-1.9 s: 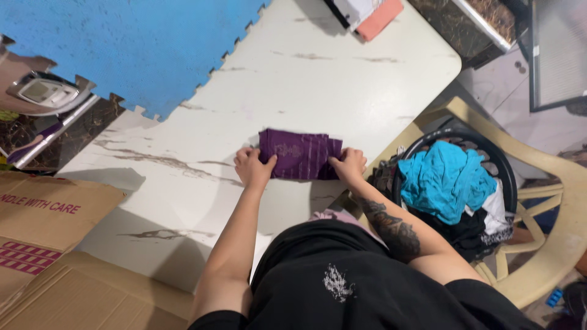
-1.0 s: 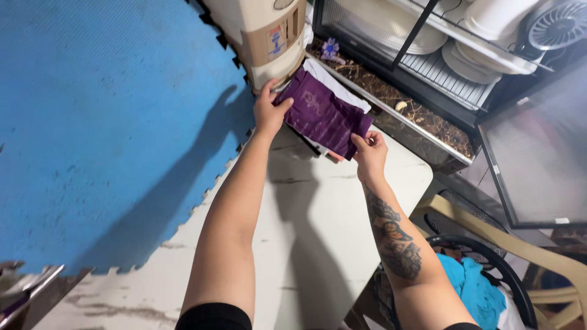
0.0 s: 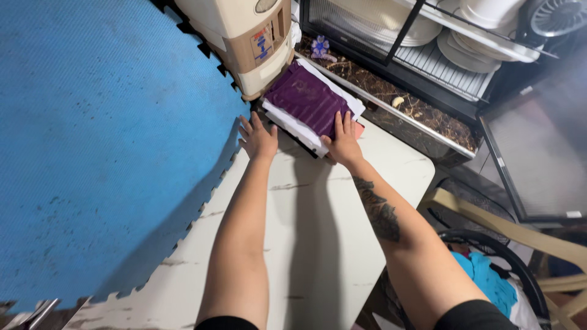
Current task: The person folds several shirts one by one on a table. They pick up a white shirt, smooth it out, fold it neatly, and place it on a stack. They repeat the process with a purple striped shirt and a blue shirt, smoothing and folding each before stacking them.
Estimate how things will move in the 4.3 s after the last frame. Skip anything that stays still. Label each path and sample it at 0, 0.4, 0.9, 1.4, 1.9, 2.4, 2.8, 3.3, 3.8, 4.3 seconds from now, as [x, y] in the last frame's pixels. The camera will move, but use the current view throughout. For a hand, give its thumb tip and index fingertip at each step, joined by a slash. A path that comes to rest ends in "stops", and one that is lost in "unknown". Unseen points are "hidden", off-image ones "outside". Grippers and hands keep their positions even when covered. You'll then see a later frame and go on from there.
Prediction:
blue printed T-shirt: [486, 280] [486, 280] [486, 280] [444, 302] [492, 323] [387, 283] [280, 285] [306, 303] [302, 311] [370, 273]
left hand: [278, 127]/[258, 111] [327, 259]/[322, 236] outside outside outside outside outside outside outside outside
right hand: [323, 137]/[340, 111] [337, 259]/[342, 246] outside outside outside outside outside outside outside outside

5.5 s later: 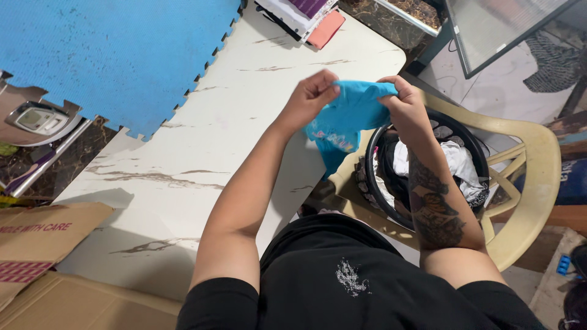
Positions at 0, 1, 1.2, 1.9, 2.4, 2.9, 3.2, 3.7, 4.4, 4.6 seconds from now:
blue printed T-shirt: [345, 117] [317, 141] [268, 137] [251, 103] [267, 128] [266, 133] [262, 131] [274, 129] [259, 125] [260, 120]
left hand: [341, 93]/[338, 92] [149, 145]/[151, 125] [75, 116]/[80, 96] [198, 215]/[197, 207] [220, 245]/[217, 235] [245, 176]/[222, 167] [249, 174]/[232, 162] [186, 159]/[175, 155] [159, 139]/[151, 142] [196, 130]/[189, 125]
right hand: [378, 99]/[374, 80] [482, 56]/[480, 47] [405, 24]/[392, 15] [355, 110]/[349, 110] [365, 143]/[361, 140] [317, 138]/[318, 119] [294, 132]/[294, 113] [313, 93]/[315, 79] [281, 49]/[281, 47] [269, 69]/[267, 58]

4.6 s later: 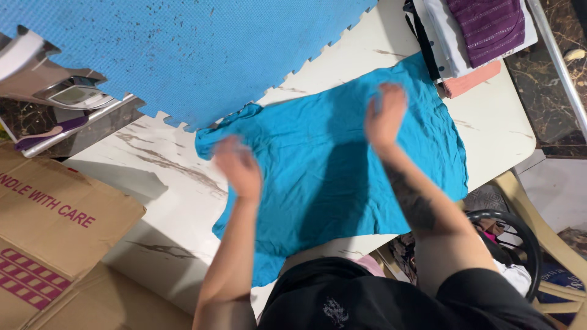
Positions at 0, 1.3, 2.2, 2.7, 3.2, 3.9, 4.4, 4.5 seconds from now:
blue printed T-shirt: [330, 167] [319, 163] [329, 179] [320, 181] [323, 145] [322, 157] [318, 176] [314, 177]
left hand: [250, 148]/[244, 138] [273, 215]/[254, 193] [228, 275]/[225, 266] [220, 288]/[219, 281] [198, 188]/[200, 192] [198, 225]/[192, 226] [207, 239]/[200, 232] [250, 226]/[253, 213]
right hand: [367, 102]/[372, 90] [373, 184]/[384, 164] [309, 247]/[305, 225] [443, 209]/[440, 202] [443, 144]/[451, 138] [443, 162]/[453, 169] [448, 179]/[452, 175] [399, 183]/[395, 176]

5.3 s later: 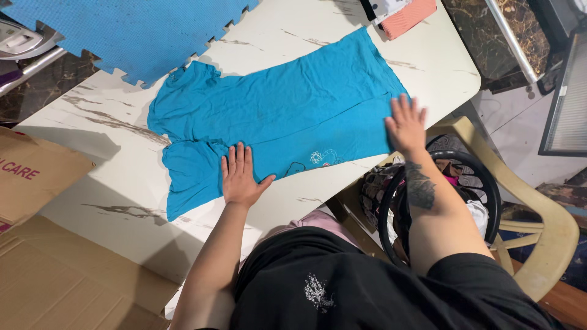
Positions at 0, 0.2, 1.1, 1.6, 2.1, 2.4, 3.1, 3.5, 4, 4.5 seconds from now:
blue printed T-shirt: [280, 119] [284, 121] [277, 123] [271, 123] [266, 115] [261, 116] [271, 125] [271, 123] [281, 126] [291, 126]
left hand: [273, 176]/[245, 146] [271, 176]/[247, 148] [195, 177]/[173, 167] [199, 177]/[169, 169] [211, 178]/[168, 171] [206, 174]/[164, 171] [166, 190]/[166, 182] [222, 180]/[189, 161] [212, 154]/[198, 141] [214, 123]/[192, 110]
right hand: [386, 117]/[395, 97] [394, 124]/[401, 103] [234, 143]/[233, 139] [205, 161]/[195, 154] [193, 181]/[174, 167] [192, 139]/[176, 121] [235, 172]/[224, 171] [240, 186]/[229, 164] [352, 101]/[363, 85] [358, 74]/[365, 55]

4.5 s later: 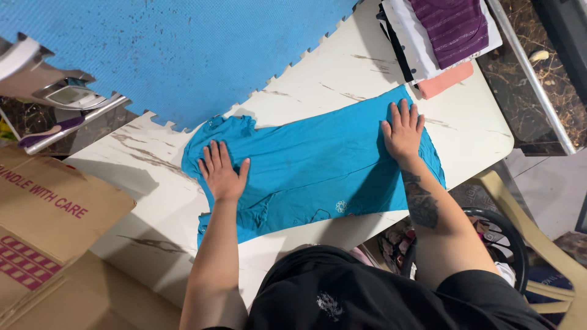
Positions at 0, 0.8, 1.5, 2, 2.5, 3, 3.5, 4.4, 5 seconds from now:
blue printed T-shirt: [316, 167] [304, 170] [304, 171] [302, 166] [306, 164] [308, 162] [310, 164] [304, 171] [323, 163]
left hand: [241, 159]/[221, 144] [190, 165]/[181, 157] [187, 187]/[181, 185] [185, 168]/[182, 170] [239, 150]/[234, 141] [287, 140]/[282, 139] [283, 140]/[277, 139] [318, 169]/[307, 142] [208, 163]/[203, 165]
right hand: [385, 123]/[393, 105] [402, 132]/[401, 127] [407, 149]/[402, 145] [396, 105]/[399, 107] [395, 107]/[399, 106] [402, 101]/[402, 102] [398, 115]/[401, 112] [344, 156]/[352, 132] [363, 138]/[369, 119]

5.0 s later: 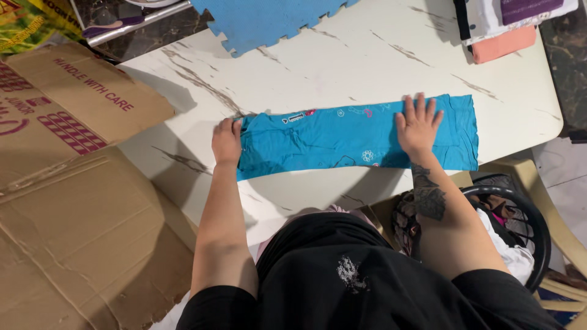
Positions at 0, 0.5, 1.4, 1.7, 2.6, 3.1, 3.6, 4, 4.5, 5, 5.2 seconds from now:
blue printed T-shirt: [353, 138] [348, 142] [346, 140] [342, 138] [311, 140] [296, 142] [294, 142] [299, 141] [299, 140] [353, 131] [339, 134]
left hand: [237, 123]/[232, 125] [243, 120]/[233, 114] [247, 132]/[232, 112] [269, 147]/[250, 123] [336, 124]/[344, 124] [329, 134]/[333, 131] [303, 139]/[295, 123] [345, 163]/[332, 129] [347, 163]/[334, 128] [302, 128]/[310, 128] [298, 124]/[314, 130]
right hand: [398, 117]/[408, 98] [406, 114]/[416, 97] [406, 114]/[416, 96] [404, 112]/[416, 95] [401, 129]/[409, 113] [372, 145]/[375, 136] [350, 136]/[352, 120] [342, 130]/[345, 107] [372, 132]/[384, 129] [401, 118]/[414, 108] [317, 160]/[322, 145]

